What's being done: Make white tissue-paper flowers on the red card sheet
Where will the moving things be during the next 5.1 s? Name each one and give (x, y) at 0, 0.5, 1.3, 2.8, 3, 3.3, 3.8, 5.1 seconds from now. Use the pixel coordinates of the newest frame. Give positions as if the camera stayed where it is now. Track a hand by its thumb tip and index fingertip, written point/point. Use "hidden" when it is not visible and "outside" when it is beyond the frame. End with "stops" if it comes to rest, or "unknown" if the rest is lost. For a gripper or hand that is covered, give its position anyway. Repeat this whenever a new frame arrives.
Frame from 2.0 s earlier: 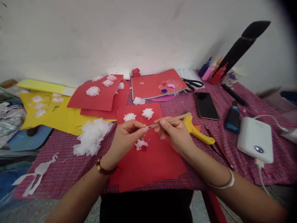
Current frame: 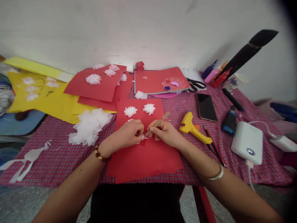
wooden craft stick: (158, 123) (164, 118) (161, 119) (168, 116) (169, 119) (171, 119) (170, 118) (168, 117)
white tissue square: hidden hidden hidden (112, 115) (131, 117) (143, 123) (144, 121) (152, 132)
left hand: (140, 135)/(139, 137) (104, 112)/(110, 109) (98, 121)/(101, 122) (110, 114)/(107, 115) (131, 118)/(127, 115) (143, 123)/(141, 123) (143, 121)/(140, 121) (152, 134)/(157, 127)
right hand: (149, 128)/(150, 132) (156, 119)/(157, 123) (153, 121)/(155, 127) (158, 117)/(156, 122) (161, 118)/(155, 119) (159, 119)/(153, 119) (162, 118)/(156, 119) (157, 121)/(155, 126)

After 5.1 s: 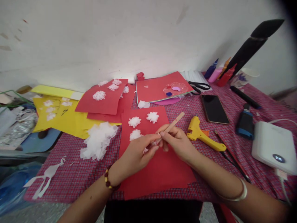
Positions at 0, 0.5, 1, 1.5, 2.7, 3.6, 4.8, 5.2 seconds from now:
wooden craft stick: (170, 127) (162, 135) (160, 138) (166, 127) (165, 128) (171, 130) (172, 132) (175, 133)
white tissue square: (155, 143) (150, 149) (148, 149) hidden hidden hidden hidden hidden
white tissue square: hidden hidden hidden hidden (118, 138) (143, 142) (142, 141) (148, 143)
left hand: (156, 145)/(160, 138) (141, 134)/(141, 137) (141, 134)/(141, 137) (109, 133)/(110, 137) (119, 139)/(117, 137) (139, 133)/(143, 145) (142, 140)/(144, 143) (148, 142)/(145, 144)
right hand: (159, 132)/(158, 137) (152, 143)/(153, 150) (151, 146)/(153, 152) (157, 130)/(157, 134) (155, 133)/(156, 138) (161, 132)/(156, 135) (160, 135)/(156, 144) (158, 139)/(155, 141)

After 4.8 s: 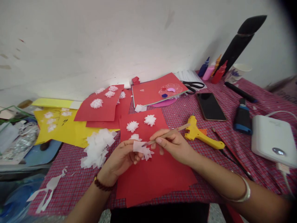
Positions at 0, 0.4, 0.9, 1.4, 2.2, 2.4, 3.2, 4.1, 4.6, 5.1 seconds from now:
wooden craft stick: (167, 134) (170, 136) (169, 131) (167, 133) (169, 124) (165, 130) (159, 136) (164, 130) (165, 135) (166, 139)
white tissue square: (140, 146) (145, 148) (150, 147) (146, 144) (155, 140) (155, 149) (149, 151) hidden hidden hidden
left hand: (139, 145)/(142, 148) (145, 147)/(142, 148) (147, 149)/(149, 150) (144, 145)/(144, 143) (152, 157)/(150, 148) (147, 150)/(146, 153) (146, 150)/(146, 153) (110, 143)/(109, 143) (133, 139)/(129, 140) (138, 137)/(132, 140)
right hand: (155, 138)/(153, 148) (154, 143)/(151, 145) (156, 136)/(152, 141) (156, 137)/(153, 137) (159, 129)/(163, 131) (157, 137)/(160, 139) (151, 144)/(155, 145) (155, 132)/(158, 138) (156, 136)/(152, 137) (155, 140)/(149, 140)

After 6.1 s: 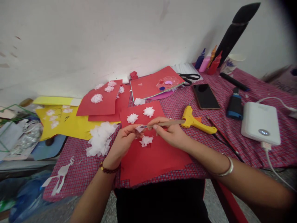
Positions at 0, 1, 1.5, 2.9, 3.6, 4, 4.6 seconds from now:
wooden craft stick: (163, 124) (163, 117) (158, 123) (160, 120) (163, 121) (159, 127) (158, 128)
white tissue square: (140, 128) (145, 130) (151, 140) hidden hidden hidden hidden
white tissue square: hidden hidden hidden hidden (118, 124) (135, 128) (138, 130)
left hand: (140, 133)/(144, 128) (144, 131)/(145, 129) (147, 138)/(147, 140) (111, 126)/(112, 123) (118, 123)/(117, 125) (137, 129)/(136, 127) (137, 130)/(138, 127)
right hand: (155, 126)/(148, 127) (154, 119)/(153, 125) (151, 128)/(154, 135) (152, 123)/(154, 130) (154, 123)/(150, 125) (150, 130)/(143, 130) (150, 130)/(142, 130)

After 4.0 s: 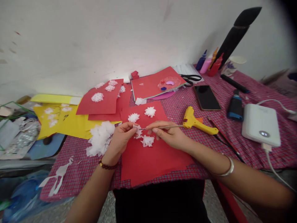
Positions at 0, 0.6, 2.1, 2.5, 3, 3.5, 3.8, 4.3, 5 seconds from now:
wooden craft stick: (162, 127) (161, 128) (163, 119) (169, 112) (161, 119) (157, 124) (159, 124) (163, 118) (164, 122)
white tissue square: (137, 128) (140, 130) (147, 130) (154, 125) (154, 136) (152, 138) hidden hidden hidden
white tissue square: hidden (120, 125) (120, 125) (120, 125) (120, 125) (120, 125) (120, 125) (119, 120) (143, 131)
left hand: (139, 129)/(138, 127) (139, 129)/(140, 126) (147, 135)/(146, 134) (153, 139)/(152, 136) (146, 140)/(147, 142) (146, 139)/(147, 141) (147, 137)/(147, 140) (120, 122)/(119, 127) (144, 130)/(142, 135)
right hand: (153, 130)/(146, 130) (153, 130)/(145, 130) (154, 122)/(152, 127) (161, 112)/(162, 118) (155, 124)/(157, 129) (152, 131)/(154, 135) (153, 127)/(156, 133) (155, 122)/(155, 126) (154, 126)/(150, 128)

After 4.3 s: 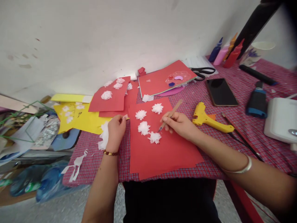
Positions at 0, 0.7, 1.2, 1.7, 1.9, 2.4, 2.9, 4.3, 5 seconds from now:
wooden craft stick: (170, 115) (172, 119) (173, 116) (173, 113) (174, 114) (172, 114) (170, 116) (173, 114) (166, 123)
white tissue square: (127, 117) (150, 128) (150, 126) (158, 130) (155, 130) (157, 131) (154, 130) (158, 129) (158, 137)
left hand: (128, 119)/(127, 124) (151, 127)/(150, 131) (150, 129)/(151, 129) (156, 132)/(157, 134) (156, 131)/(156, 136) (157, 132)/(157, 139) (155, 131)/(154, 140) (157, 137)/(155, 141) (154, 138)/(156, 140)
right hand: (162, 119)/(162, 123) (162, 122)/(157, 124) (163, 119)/(159, 121) (162, 118)/(162, 126) (164, 118)/(163, 125) (163, 119)/(162, 123) (162, 119)/(162, 124) (166, 120)/(165, 121) (163, 132)/(162, 134)

